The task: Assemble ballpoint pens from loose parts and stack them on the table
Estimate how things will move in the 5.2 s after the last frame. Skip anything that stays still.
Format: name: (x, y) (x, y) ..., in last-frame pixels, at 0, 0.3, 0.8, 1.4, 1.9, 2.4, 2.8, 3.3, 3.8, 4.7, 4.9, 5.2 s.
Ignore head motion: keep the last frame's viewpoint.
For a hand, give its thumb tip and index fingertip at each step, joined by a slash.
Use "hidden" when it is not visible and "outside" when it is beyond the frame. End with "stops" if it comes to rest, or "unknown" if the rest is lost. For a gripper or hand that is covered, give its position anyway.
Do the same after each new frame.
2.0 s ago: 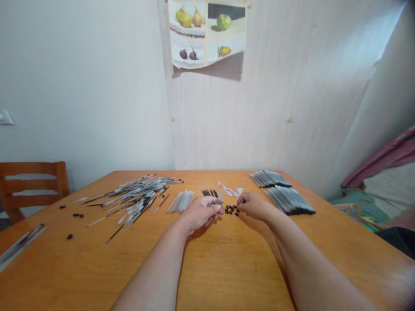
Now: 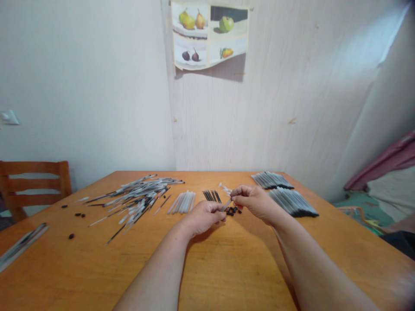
left hand: (227, 218)/(230, 216) (227, 218)/(230, 217) (227, 217)/(231, 217) (228, 219)/(231, 219) (228, 216)/(230, 216) (228, 216)/(231, 217) (228, 215)/(231, 216) (229, 211)/(231, 210) (229, 210)/(223, 212) (226, 202)/(225, 210) (226, 202)/(227, 211) (228, 205)/(224, 212)
right hand: (234, 200)/(232, 199) (233, 201)/(232, 200) (232, 198)/(230, 200) (228, 195)/(237, 207) (230, 196)/(236, 204) (231, 190)/(237, 205) (229, 195)/(237, 203) (230, 191)/(229, 198) (227, 190)/(230, 198) (231, 187)/(233, 195) stops

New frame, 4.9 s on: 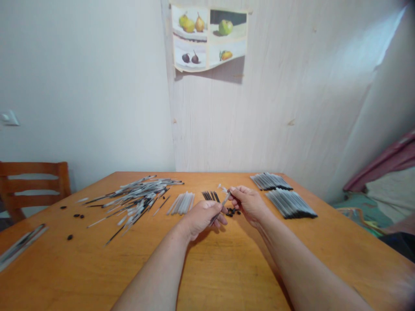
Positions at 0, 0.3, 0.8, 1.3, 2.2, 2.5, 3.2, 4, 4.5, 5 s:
translucent pen barrel with refill: (220, 209) (220, 208) (219, 208) (210, 199) (207, 198) (203, 193) stops
small black end cap: (230, 191) (229, 192) (228, 193) (213, 181) (210, 179) (198, 176) (188, 178) stops
translucent white pen tip: hidden hidden hidden hidden (246, 201) (237, 200) (214, 210) (214, 206) stops
left hand: (225, 203)/(226, 212) (227, 206)/(223, 213) (227, 207)/(222, 213) (215, 196)/(215, 200) (213, 195)/(213, 199) (208, 191)/(207, 195) (203, 188)/(201, 191) (207, 189)/(205, 194) stops
right hand: (230, 188)/(232, 196) (229, 188)/(231, 197) (229, 187)/(230, 197) (249, 191)/(248, 192) (249, 203)/(249, 205) (237, 197)/(236, 205) (214, 207)/(215, 213) (214, 205)/(215, 210) stops

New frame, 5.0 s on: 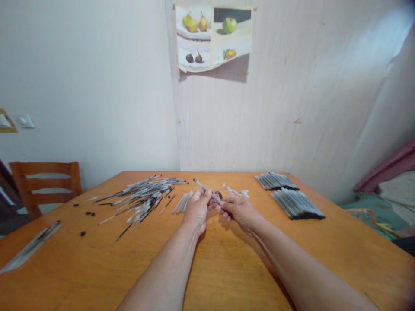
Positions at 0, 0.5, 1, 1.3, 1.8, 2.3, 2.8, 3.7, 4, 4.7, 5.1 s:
translucent pen barrel with refill: (208, 193) (208, 191) (224, 197) (226, 197) (260, 175) hidden hidden hidden hidden hidden hidden
small black end cap: (195, 180) (195, 176) (218, 172) (231, 169) (248, 166) hidden hidden hidden hidden hidden hidden
left hand: (212, 190)/(211, 194) (212, 189)/(211, 189) (217, 200)/(220, 196) (214, 199)/(215, 191) (210, 195)/(209, 189) stops
right hand: (219, 204)/(221, 207) (222, 200)/(222, 206) (231, 189)/(232, 202) (234, 200)/(237, 205) (262, 178)/(264, 185) (269, 182)/(272, 185) (270, 183)/(273, 186) (270, 187)/(273, 188) (274, 184)/(274, 186) (272, 191)/(273, 188) (272, 186)/(273, 187)

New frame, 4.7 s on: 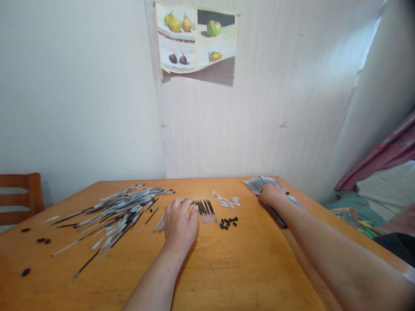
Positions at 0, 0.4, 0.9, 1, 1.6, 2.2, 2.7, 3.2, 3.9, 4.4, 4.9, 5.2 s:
translucent pen barrel: hidden hidden (182, 205) (180, 206) (159, 200) (159, 202) (162, 203) (187, 203) stops
thin black ink refill: hidden hidden hidden hidden hidden hidden hidden (199, 209) (212, 210) stops
left hand: (195, 207)/(195, 203) (195, 206)/(195, 203) (187, 203)/(189, 199) (185, 202)/(187, 199) (167, 200)/(168, 195) (166, 200)/(167, 196) (170, 201)/(171, 196) (191, 210)/(197, 198) (191, 203)/(193, 202) stops
right hand: (263, 196)/(264, 193) (263, 192)/(263, 192) (259, 186)/(259, 189) (256, 187)/(256, 191) (211, 209)/(211, 211) (189, 222)/(190, 222) (195, 222)/(202, 221) (203, 209)/(208, 213) (216, 211)/(218, 213) (211, 211)/(216, 213) (212, 213)/(214, 213) (214, 209)/(215, 211)

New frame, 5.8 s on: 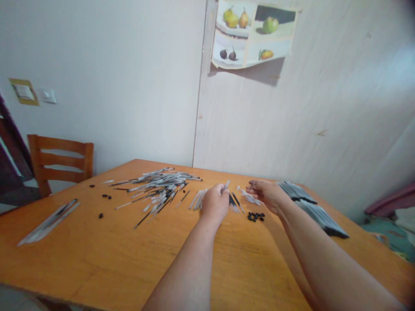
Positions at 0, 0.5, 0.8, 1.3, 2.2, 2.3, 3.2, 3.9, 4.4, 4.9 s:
translucent pen barrel: (224, 189) (236, 203) (238, 206) (238, 207) (242, 209) (242, 209) (238, 216) (241, 213) stops
thin black ink refill: (248, 188) (258, 192) (255, 193) (254, 194) (251, 199) (250, 200) hidden hidden hidden hidden
small black end cap: hidden hidden hidden hidden hidden hidden (260, 214) (259, 197) (255, 198) (254, 197)
left hand: (228, 190)/(228, 193) (244, 205)/(246, 210) (246, 210)/(247, 212) (246, 211)/(247, 214) (251, 210)/(251, 213) (251, 209)/(251, 212) (248, 207)/(249, 210) (253, 210)/(252, 212) stops
right hand: (251, 187)/(249, 185) (267, 183)/(263, 184) (265, 182)/(261, 184) (262, 184)/(257, 187) (259, 187)/(253, 189) (260, 186)/(253, 189) (264, 219)/(264, 219) (261, 198)/(259, 197) (257, 199)/(255, 197) (256, 200)/(254, 198)

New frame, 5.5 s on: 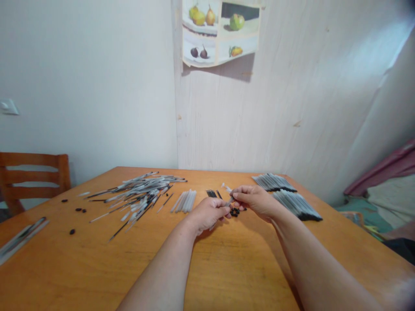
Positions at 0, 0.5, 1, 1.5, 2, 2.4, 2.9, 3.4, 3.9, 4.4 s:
left hand: (232, 210)/(233, 214) (231, 210)/(232, 215) (231, 207)/(231, 213) (230, 206)/(231, 210) (232, 206)/(231, 209) (229, 199)/(232, 207) (230, 204)/(224, 206) (227, 200)/(230, 208) (228, 202)/(225, 206) (227, 202)/(225, 209)
right hand: (233, 195)/(233, 199) (230, 191)/(241, 203) (231, 190)/(234, 199) (234, 186)/(231, 196) (231, 188)/(235, 198) (234, 188)/(234, 195) (231, 186)/(233, 195) (234, 185)/(233, 191) (230, 186)/(230, 192) (230, 186)/(229, 192)

